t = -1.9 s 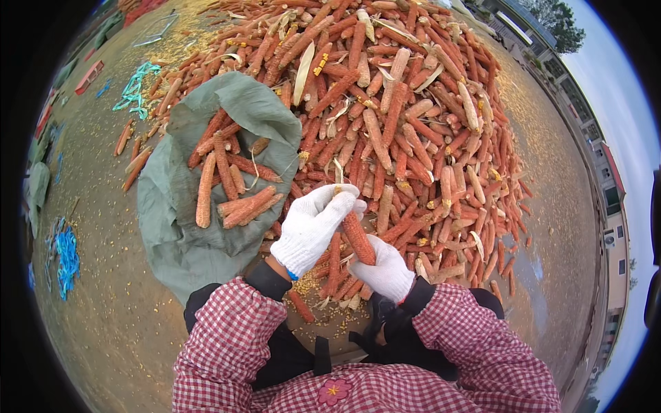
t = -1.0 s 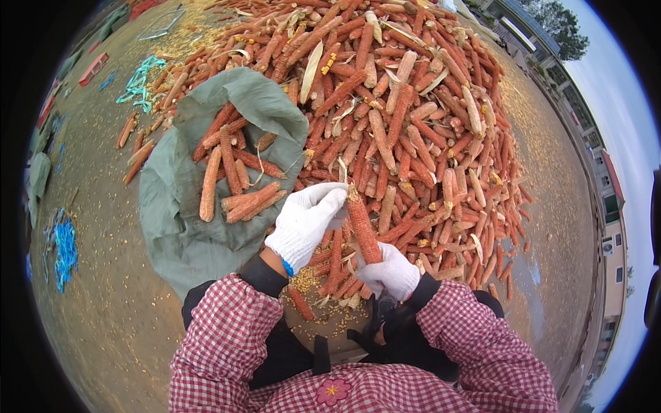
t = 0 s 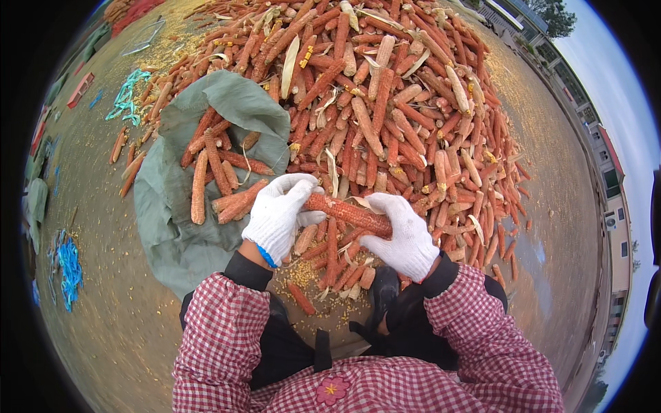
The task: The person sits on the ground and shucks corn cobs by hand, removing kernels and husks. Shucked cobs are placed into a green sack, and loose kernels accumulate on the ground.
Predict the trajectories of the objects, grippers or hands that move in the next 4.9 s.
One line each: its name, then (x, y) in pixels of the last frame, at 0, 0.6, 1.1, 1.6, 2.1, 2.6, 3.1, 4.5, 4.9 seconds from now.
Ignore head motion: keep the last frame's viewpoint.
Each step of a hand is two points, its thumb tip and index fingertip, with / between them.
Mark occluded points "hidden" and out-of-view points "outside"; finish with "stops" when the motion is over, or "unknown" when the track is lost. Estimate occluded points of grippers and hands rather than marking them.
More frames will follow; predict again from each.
green woven sack: (207, 184) (207, 184) (207, 184) (201, 178) (193, 170) (231, 178) stops
red corn cob: (348, 213) (312, 258) (235, 201) (235, 201) hidden hidden hidden hidden hidden
left hand: (304, 180)/(311, 177) (284, 173)/(272, 166) (182, 181)/(180, 180) (154, 178)/(156, 178) (119, 183)/(111, 167) (159, 185)/(151, 162) (143, 155)/(133, 157) (350, 248)/(371, 194) (351, 247)/(356, 222)
right hand: (368, 238)/(374, 201) (341, 260)/(339, 265) (278, 186)/(303, 176) (267, 130)/(270, 136) (298, 58)/(306, 57) (388, 162)/(395, 160) (366, 249)/(351, 231) (395, 223)/(395, 194) (395, 232)/(400, 181)

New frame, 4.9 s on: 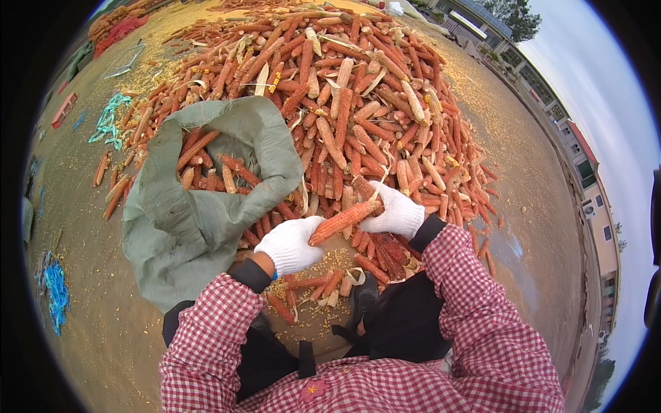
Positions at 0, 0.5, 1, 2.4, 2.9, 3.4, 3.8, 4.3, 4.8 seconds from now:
long orange corn cob: (343, 221) (351, 234) (285, 213) (198, 188) stops
dark red corn cob: hidden hidden (299, 204) (215, 162) stops
bunch of red cobs with husk strands: (367, 193) (382, 229) (373, 255) (362, 243) (354, 242) (356, 247) (355, 248) stops
left hand: (320, 246)/(324, 225) (369, 256)/(364, 237) (294, 201)/(304, 202) (344, 239)/(327, 223) (342, 243)/(340, 231) (342, 246)/(341, 241) (340, 247)/(338, 242) (342, 250)/(334, 247) (342, 253)/(338, 244)
right hand: (359, 229)/(361, 186) (376, 206)/(382, 190) (385, 208)/(394, 200) (345, 241)/(352, 221) (332, 260)/(342, 234) (333, 262)/(338, 236) (336, 263)/(337, 237) (334, 268)/(335, 242) (336, 274)/(335, 248)

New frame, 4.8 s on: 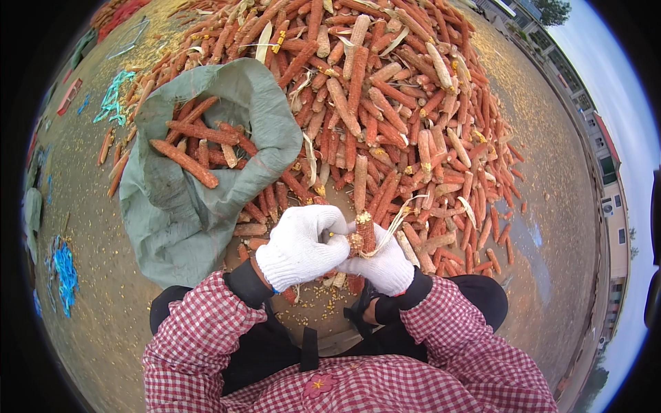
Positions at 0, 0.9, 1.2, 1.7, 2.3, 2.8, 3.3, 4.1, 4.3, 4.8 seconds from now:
bunch of red cobs with husk strands: (360, 240) (357, 256) (357, 256) (359, 262) (357, 263) (357, 242) (359, 259) (391, 231) (385, 230) (352, 232)
left hand: (344, 241)/(341, 229) (351, 248)/(347, 244) (350, 247)/(348, 241) (342, 238)/(345, 225) (347, 245)/(351, 241) (344, 238)/(338, 226) (330, 209)/(326, 199) (328, 224)/(331, 199) (319, 194)/(327, 175) (300, 176)/(313, 169)
right hand: (337, 264)/(338, 232) (347, 282)/(331, 249) (347, 280)/(331, 248) (362, 279)/(333, 245) (364, 286)/(330, 256) (332, 264)/(330, 229) (359, 250)/(347, 220) (408, 206)/(398, 194) (392, 223)/(384, 207) (345, 253)/(342, 233)

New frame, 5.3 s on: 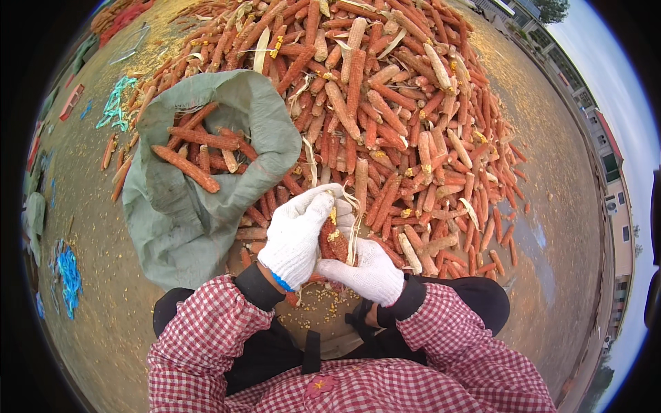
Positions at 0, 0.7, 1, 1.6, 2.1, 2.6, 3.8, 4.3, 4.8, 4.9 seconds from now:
bunch of red cobs with husk strands: (337, 243) (337, 247) (345, 259) (282, 229) (227, 227) (312, 280) (339, 248) (329, 244) (323, 248) (317, 251)
left hand: (323, 193)/(337, 186) (340, 207)/(349, 194) (332, 208)/(350, 194) (277, 188)/(285, 182) (219, 188)/(235, 192) (312, 222)/(326, 221) (356, 208)/(365, 193) (346, 195)/(353, 195) (335, 207)/(337, 209) (333, 204)/(333, 205)
right hand: (320, 266)/(319, 255) (323, 268)/(319, 257) (333, 280)/(322, 269) (278, 256)/(278, 259) (225, 252)/(232, 246) (291, 297)/(283, 282) (328, 256)/(321, 243) (316, 255)/(313, 240) (307, 266)/(310, 247) (310, 261)/(316, 239)

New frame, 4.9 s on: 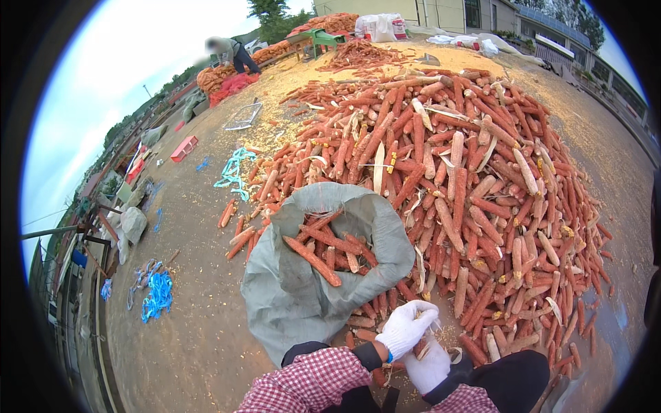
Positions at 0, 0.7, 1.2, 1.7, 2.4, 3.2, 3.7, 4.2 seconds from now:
bunch of red cobs with husk strands: (419, 344) (422, 350) (424, 340) (425, 357) (425, 360) (432, 365) (459, 334) (418, 302)
left hand: (438, 310)/(438, 310) (431, 327)/(439, 320) (426, 312)/(430, 313) (430, 319)/(445, 315) (426, 321)/(430, 313) (344, 251)/(322, 235) (434, 348)/(430, 340) (425, 331)/(421, 308)
right hand: (412, 351)/(420, 334) (406, 368)/(405, 358) (415, 352)/(427, 340) (416, 375)/(409, 362) (420, 375)/(410, 363) (433, 342)/(435, 333) (483, 324)/(485, 307) (458, 328)/(463, 310)

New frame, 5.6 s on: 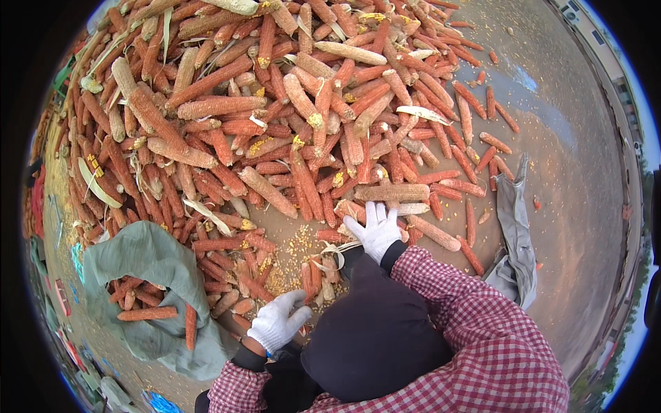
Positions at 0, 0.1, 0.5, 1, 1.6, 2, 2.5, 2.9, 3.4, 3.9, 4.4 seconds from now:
bunch of red and white cobs: (377, 215) (374, 215) (356, 216) (285, 234) (200, 332) (199, 348) (197, 350) (173, 336) (174, 333) (117, 287) (107, 294)
pale orange cob with husk: hidden hidden hidden hidden hidden hidden (168, 320) (186, 317) (208, 313) (212, 329) (206, 317)
left hand: (307, 310)/(301, 293) (322, 298)/(316, 282) (331, 276)/(328, 264) (299, 229)/(284, 206) (199, 338)/(163, 296) (156, 348)/(153, 318) (176, 353)/(172, 318) (200, 352)/(157, 299) (162, 325)/(157, 306) (124, 301)/(127, 302) (116, 304)/(119, 297)
right hand: (365, 232)/(350, 214) (362, 230)/(347, 211) (364, 233)/(358, 193) (311, 270)/(282, 212) (167, 329)/(145, 250) (209, 368)/(170, 277) (196, 365)/(158, 275) (223, 369)/(162, 311) (185, 305)/(189, 290) (192, 331)/(197, 305) (183, 323)/(188, 286)

